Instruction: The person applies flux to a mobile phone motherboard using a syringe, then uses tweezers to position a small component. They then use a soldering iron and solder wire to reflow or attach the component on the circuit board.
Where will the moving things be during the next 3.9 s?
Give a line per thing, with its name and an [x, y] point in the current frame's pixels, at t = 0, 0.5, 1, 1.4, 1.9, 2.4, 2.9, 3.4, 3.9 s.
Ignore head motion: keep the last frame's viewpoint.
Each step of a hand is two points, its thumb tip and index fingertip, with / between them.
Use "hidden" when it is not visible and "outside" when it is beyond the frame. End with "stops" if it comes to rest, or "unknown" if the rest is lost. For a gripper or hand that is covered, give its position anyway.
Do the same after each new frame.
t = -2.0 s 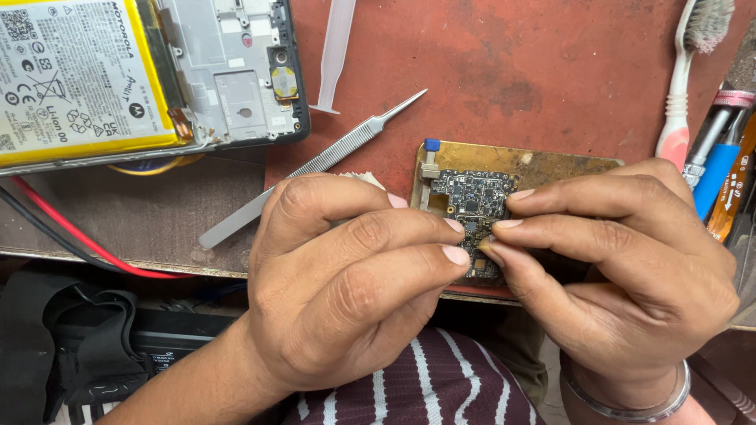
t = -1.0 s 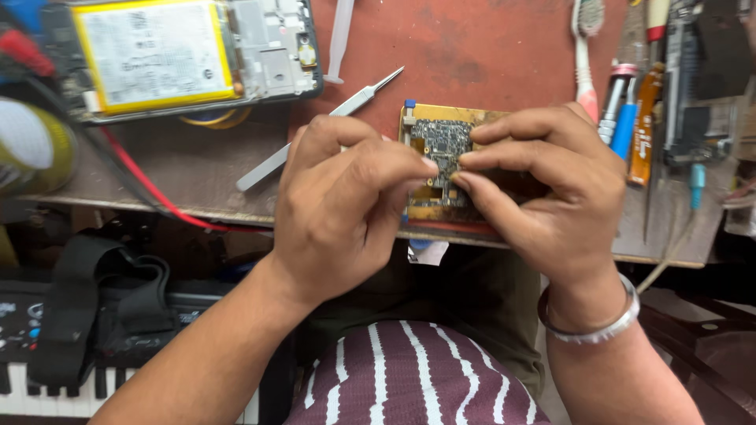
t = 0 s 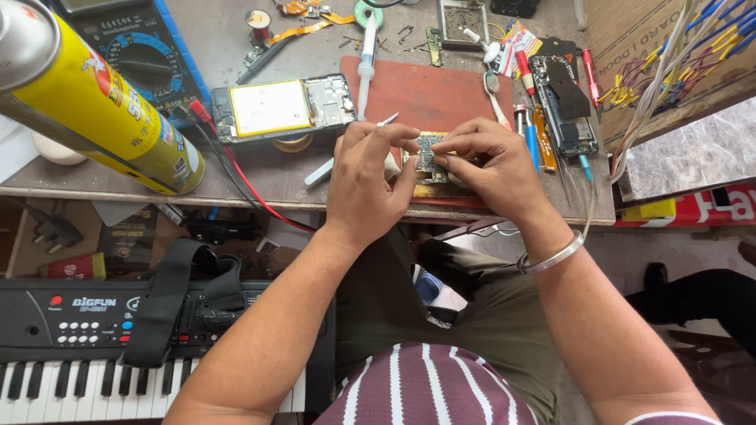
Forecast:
left hand: [413, 160]/[414, 134] [413, 161]/[414, 139] [413, 161]/[415, 137] [415, 162]/[416, 136] [412, 160]/[416, 147] [415, 171]/[418, 166] [414, 172]/[415, 164] [418, 173]/[415, 161] [413, 168]/[407, 157]
right hand: [444, 163]/[438, 149] [443, 163]/[435, 152] [442, 166]/[431, 152] [449, 166]/[439, 148] [483, 152]/[485, 142] [505, 153]/[502, 145] [498, 156]/[498, 149] [434, 118]/[414, 94] [366, 91]/[345, 79]

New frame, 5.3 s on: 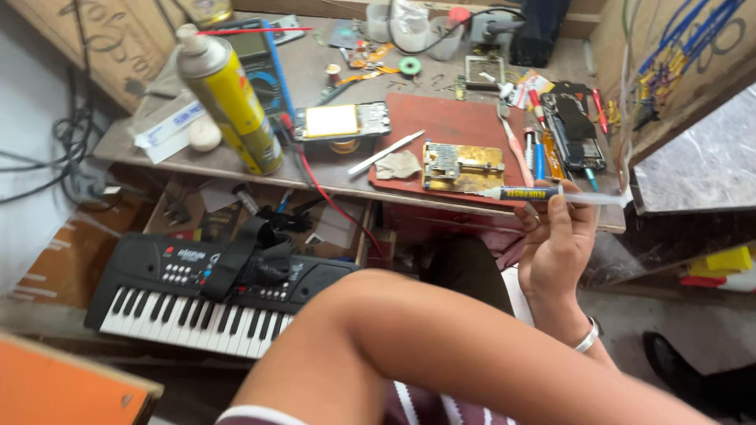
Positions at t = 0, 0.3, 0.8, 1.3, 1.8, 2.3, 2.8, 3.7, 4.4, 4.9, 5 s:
flux syringe with blue label: [555, 194] [576, 170] [540, 116] [547, 139] [547, 147] [545, 149] stops
left hand: [679, 415]/outside [529, 249]/[560, 231] [442, 165]/[425, 131] [442, 170]/[427, 129] stops
right hand: [561, 201]/[565, 183] [588, 165]/[599, 149] [543, 104]/[536, 100] [605, 95]/[538, 124] [607, 103]/[538, 134] [615, 107]/[536, 134] stops

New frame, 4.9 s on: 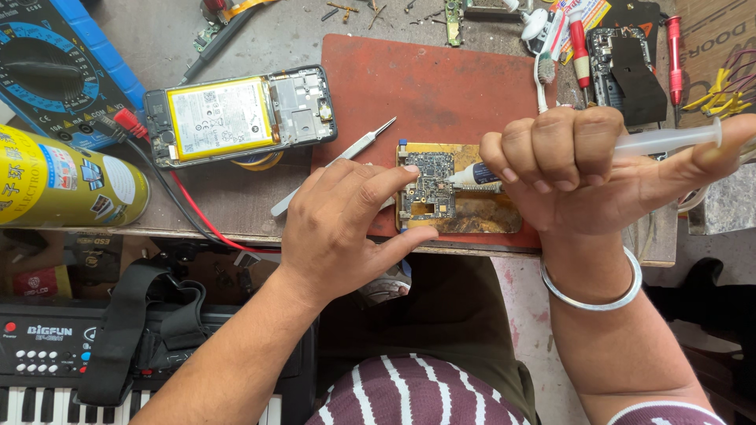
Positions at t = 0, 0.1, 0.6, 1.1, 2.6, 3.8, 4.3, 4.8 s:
flux syringe with blue label: [586, 156] [585, 156] [586, 157] [587, 159] [585, 155] [586, 154] [615, 122] [665, 149]
left hand: [431, 232]/[409, 169] [432, 232]/[409, 169] [431, 231]/[408, 168] [433, 231]/[408, 170] [432, 232]/[409, 169] [434, 231]/[410, 168] [436, 237]/[406, 176] [374, 226]/[391, 196]
right hand: outside/[600, 175] outside/[600, 174] outside/[602, 175] outside/[602, 176] outside/[599, 173] outside/[602, 172] outside/[627, 156] [650, 177]/[660, 128]

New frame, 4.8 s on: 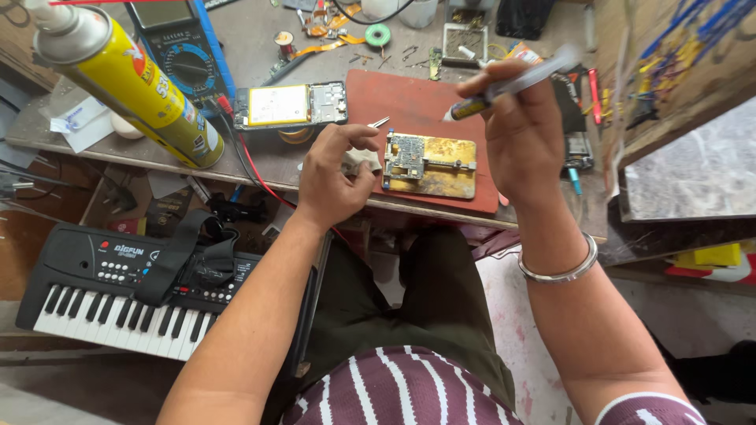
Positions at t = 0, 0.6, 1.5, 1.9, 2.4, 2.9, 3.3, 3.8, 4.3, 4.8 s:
flux syringe with blue label: [510, 86] [421, 94] [421, 86] stops
metal tweezers: [359, 135] [347, 143] [343, 144] [342, 149] [293, 202] [328, 231] [404, 314] [454, 322] [501, 255] [502, 175]
left hand: [362, 162]/[371, 133] [328, 146]/[331, 117] [324, 166]/[322, 154] [322, 165]/[317, 153] [295, 207]/[267, 211] [323, 255]/[273, 262] [401, 373]/[382, 385] [360, 265]/[339, 244] [374, 164]/[370, 131] [388, 129]/[382, 111]
right hand: [504, 101]/[496, 68] [411, 103]/[395, 92] [458, 142]/[463, 122] [466, 312]/[458, 302] [429, 338]/[420, 328] [404, 311]/[431, 250] [384, 322]/[383, 305] [396, 308]/[391, 292] [443, 251]/[433, 240] [445, 156]/[444, 148]

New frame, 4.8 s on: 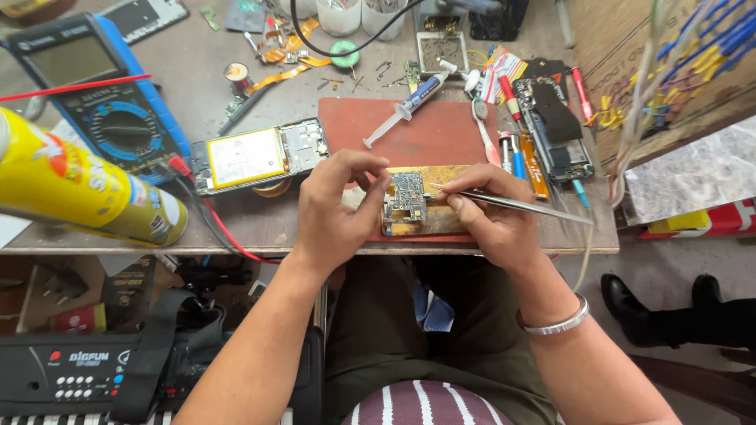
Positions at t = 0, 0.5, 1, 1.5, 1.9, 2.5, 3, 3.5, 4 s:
metal tweezers: [514, 204] [487, 208] [490, 203] [489, 192] [487, 185] [485, 188] [484, 189] [483, 190] [475, 191]
right hand: [455, 198]/[453, 190] [442, 201]/[451, 183] [452, 197]/[460, 186] [459, 190]/[474, 182] [456, 186]/[469, 178] [455, 189]/[465, 187] [453, 190]/[464, 190] [449, 192]/[463, 191] [438, 194]/[451, 189]

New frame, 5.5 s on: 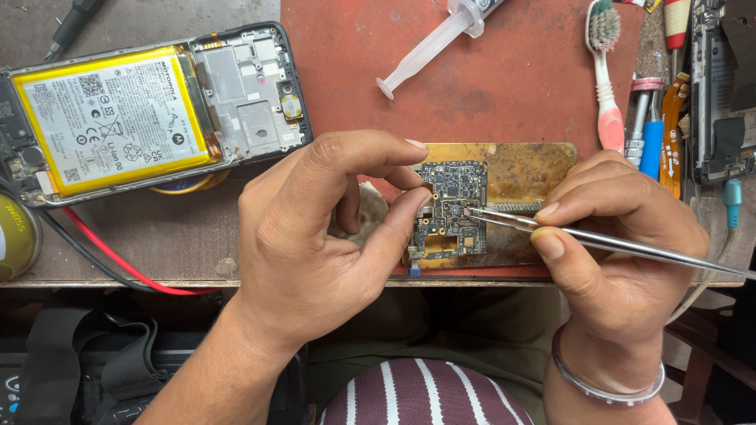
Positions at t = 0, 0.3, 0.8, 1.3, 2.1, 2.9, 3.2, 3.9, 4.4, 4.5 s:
metal tweezers: [610, 242] [609, 242] [608, 242] [609, 241] [633, 230] [621, 242] [623, 243] [628, 242] [632, 242] [633, 246]
right hand: [538, 231]/[558, 221] [537, 230]/[557, 220] [538, 229]/[558, 220] [541, 229]/[561, 219] [576, 212]/[591, 207] [552, 224]/[572, 219] [554, 222]/[573, 222] [558, 219]/[576, 223] [562, 220]/[580, 224] [562, 227]/[581, 227]

